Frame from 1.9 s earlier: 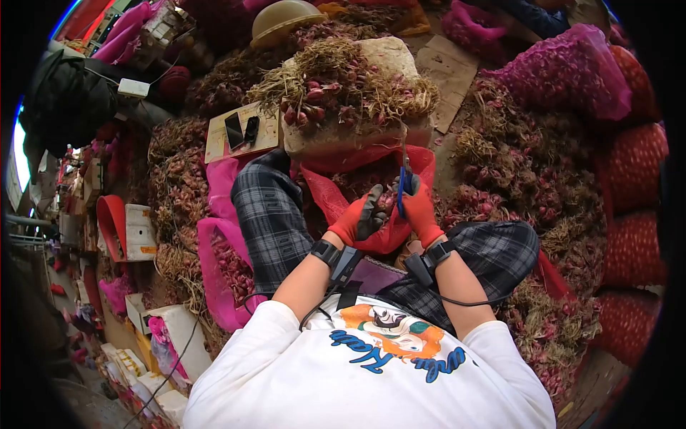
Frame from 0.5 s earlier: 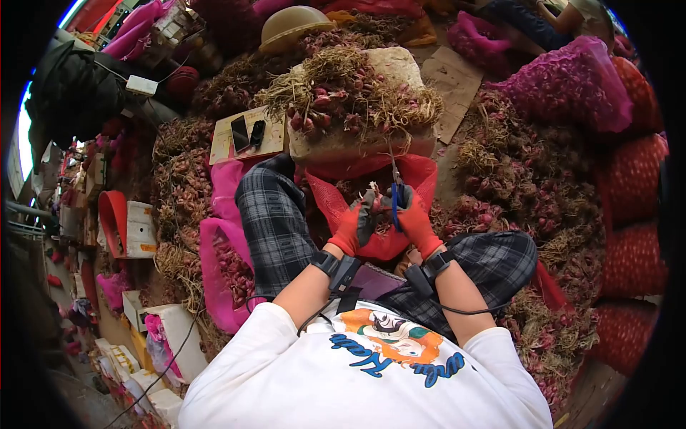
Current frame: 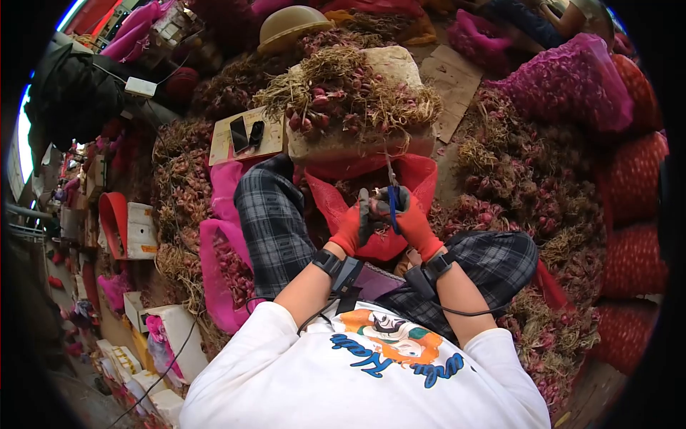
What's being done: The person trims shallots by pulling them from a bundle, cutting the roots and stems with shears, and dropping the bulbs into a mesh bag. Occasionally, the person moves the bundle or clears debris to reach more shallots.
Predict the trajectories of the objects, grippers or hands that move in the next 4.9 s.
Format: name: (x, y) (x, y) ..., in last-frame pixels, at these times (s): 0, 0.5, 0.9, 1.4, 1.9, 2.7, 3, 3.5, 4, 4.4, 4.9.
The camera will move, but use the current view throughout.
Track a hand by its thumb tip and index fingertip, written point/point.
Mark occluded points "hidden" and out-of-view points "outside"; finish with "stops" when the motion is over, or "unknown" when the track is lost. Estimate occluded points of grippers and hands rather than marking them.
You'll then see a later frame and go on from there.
blue-handled shears: (392, 184) (399, 183) (401, 184) (390, 186) (395, 184) (406, 180) (398, 182) (404, 182) (414, 181) (371, 200) (380, 194)
left hand: (377, 213)/(381, 204) (369, 192)/(378, 198) (379, 200)/(383, 208) (374, 204)/(381, 201) (371, 206)/(375, 198) (384, 201)/(390, 188) (379, 205)/(386, 205) (362, 195)/(369, 196) (379, 198)/(389, 198) (374, 205)/(378, 201) (362, 194)/(370, 195)
right hand: (381, 207)/(385, 193) (388, 206)/(393, 191) (395, 202)/(394, 194) (384, 208)/(388, 195) (388, 206)/(388, 196) (398, 204)/(396, 191) (391, 208)/(388, 198) (392, 199)/(396, 187) (398, 204)/(398, 192) (378, 213)/(383, 199) (383, 213)/(386, 200)

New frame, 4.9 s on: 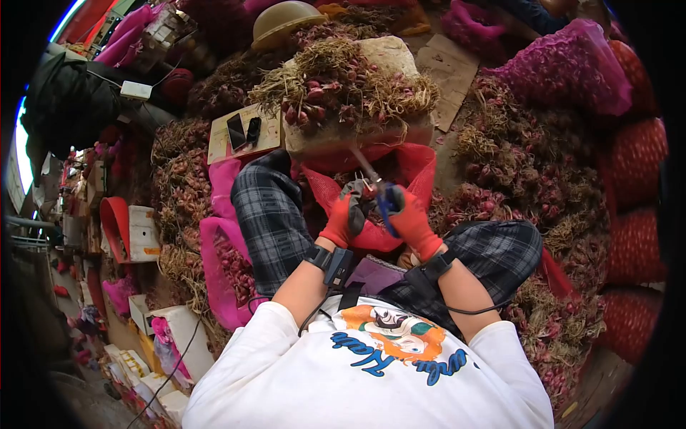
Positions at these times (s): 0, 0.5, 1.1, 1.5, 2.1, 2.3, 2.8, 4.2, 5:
blue-handled shears: (378, 184) (367, 191) (400, 171) (393, 179) (386, 179) (385, 180) (395, 173) (418, 173) (413, 170)
small cluster of red shallots: (368, 191) (359, 200) (382, 200) (384, 200) (374, 195) (374, 198) (378, 199) (377, 195) (385, 198)
left hand: (360, 185)/(368, 185) (361, 196)/(369, 197) (375, 199)/(381, 190) (379, 203)/(385, 195) (369, 196)/(375, 185) (371, 197)/(377, 191) (374, 199)/(379, 196) (366, 190)/(373, 179) (385, 201)/(388, 188)
right hand: (383, 204)/(385, 190) (377, 205)/(380, 190) (395, 193)/(395, 184) (387, 200)/(391, 194) (379, 204)/(384, 188) (380, 205)/(382, 189) (387, 202)/(387, 190) (404, 187)/(403, 182) (399, 191)/(399, 183)

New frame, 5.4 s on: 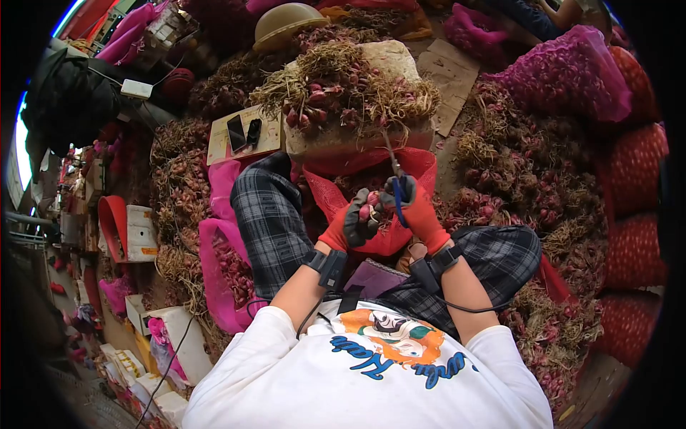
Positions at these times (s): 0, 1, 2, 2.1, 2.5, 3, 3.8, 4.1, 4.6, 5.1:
blue-handled shears: (397, 175) (388, 205) (387, 206) (387, 208) (390, 202) (399, 186) (406, 181) (390, 185) (404, 180) (408, 176)
small cluster of red shallots: (369, 206) (349, 197) (348, 188) (349, 187) (348, 195) (361, 201) (213, 278) (305, 201) (380, 195) (378, 195)
left hand: (364, 192)/(379, 195) (341, 184)/(359, 184) (352, 186)/(352, 174) (352, 186)/(351, 174) (341, 182)/(357, 182) (356, 188)/(367, 182) (200, 269)/(207, 263) (290, 194)/(307, 187) (375, 193)/(386, 182) (380, 203)/(375, 180)
right hand: (388, 196)/(391, 183) (392, 220)/(405, 210) (384, 222)/(400, 215) (386, 223)/(400, 219) (387, 219)/(400, 208) (395, 206)/(392, 203) (397, 192)/(391, 194) (386, 203)/(379, 201) (396, 195)/(390, 197) (398, 197)/(393, 193)

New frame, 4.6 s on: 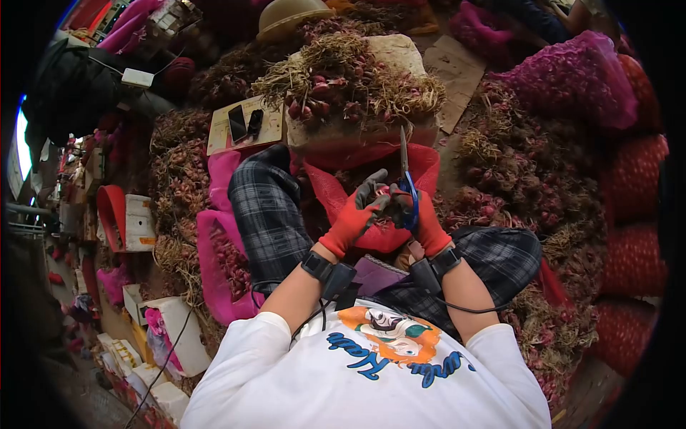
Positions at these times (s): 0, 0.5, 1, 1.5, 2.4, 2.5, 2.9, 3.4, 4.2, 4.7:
blue-handled shears: (407, 177) (411, 173) (404, 176) (399, 184) (391, 201) (391, 201) (391, 202) (399, 199) (394, 203) (396, 205)
small cluster of red shallots: (382, 191) (381, 191) (382, 191) (388, 203) (352, 173) (353, 174) (359, 180) (362, 182) (353, 175) (354, 179)
left hand: (377, 189)/(388, 179) (382, 199)/(378, 176) (378, 201)/(379, 180) (388, 212)/(386, 189) (349, 178)/(348, 168) (353, 179)/(351, 169) (360, 186)/(360, 174) (355, 182)/(357, 171) (354, 182)/(350, 164) (356, 183)/(352, 168)
right hand: (399, 193)/(392, 194) (400, 195)/(395, 190) (390, 201)/(392, 196) (390, 204)/(395, 195) (391, 220)/(407, 205) (392, 219)/(407, 206) (387, 224)/(408, 211) (393, 214)/(406, 212) (393, 219)/(408, 209) (400, 223)/(413, 216)

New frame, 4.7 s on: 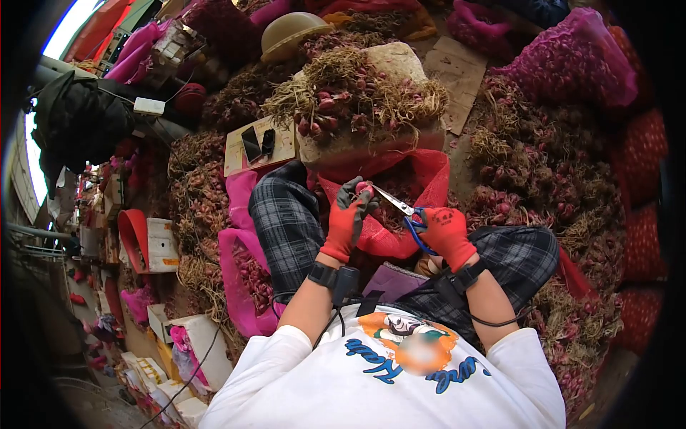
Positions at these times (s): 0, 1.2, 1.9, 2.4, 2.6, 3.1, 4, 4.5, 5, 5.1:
blue-handled shears: (407, 211) (402, 210) (403, 210) (402, 212) (405, 213) (405, 212) (409, 196) (417, 178) (407, 158) (397, 159)
shallot cluster with long dry stem: hidden hidden hidden hidden hidden hidden hidden (352, 129) (373, 163) (379, 174)
left hand: (366, 193)/(361, 178) (352, 187)/(363, 183) (354, 195)/(359, 183) (354, 190)/(358, 182) (354, 190)/(355, 182) (354, 190)/(353, 179) (222, 274)/(221, 271) (355, 142)/(356, 117) (363, 154)/(370, 166) (373, 167)/(382, 181)
right hand: (412, 228)/(425, 220) (397, 230)/(417, 214) (405, 226)/(421, 218) (403, 228)/(418, 221) (406, 232)/(420, 222) (402, 233)/(418, 219) (408, 214)/(417, 206) (416, 195)/(425, 187) (400, 185)/(407, 171) (390, 189)/(398, 168)

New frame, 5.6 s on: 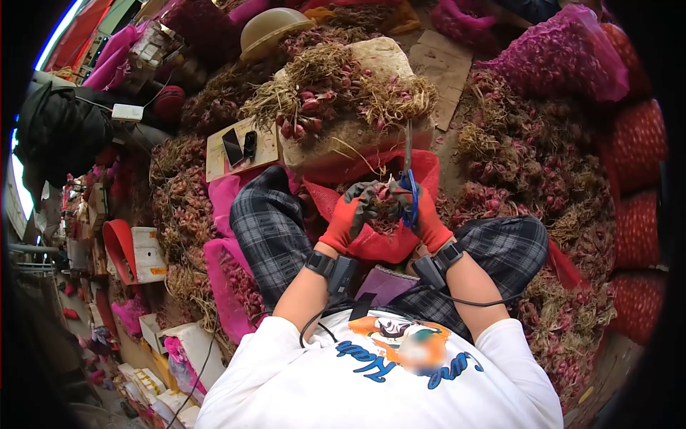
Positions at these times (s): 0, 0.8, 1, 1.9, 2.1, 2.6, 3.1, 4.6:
blue-handled shears: (408, 175) (405, 172) (406, 173) (430, 161) (436, 163) (428, 160) (418, 163) (388, 185)
shallot cluster with long dry stem: (384, 193) (380, 187) (384, 186) (393, 178) (396, 173) (391, 176) (385, 185) (376, 199)
left hand: (371, 199)/(376, 188) (372, 187)/(372, 184) (376, 193)/(367, 178) (379, 179)/(384, 170) (386, 187)/(384, 165) (384, 195)/(377, 162) (383, 190)/(385, 177) (381, 213)/(386, 205)
right hand: (398, 189)/(396, 186) (390, 190)/(392, 182) (390, 192)/(396, 181) (414, 180)/(409, 167) (416, 179)/(414, 167) (410, 182)/(409, 168) (401, 185)/(399, 173) (384, 203)/(387, 189)

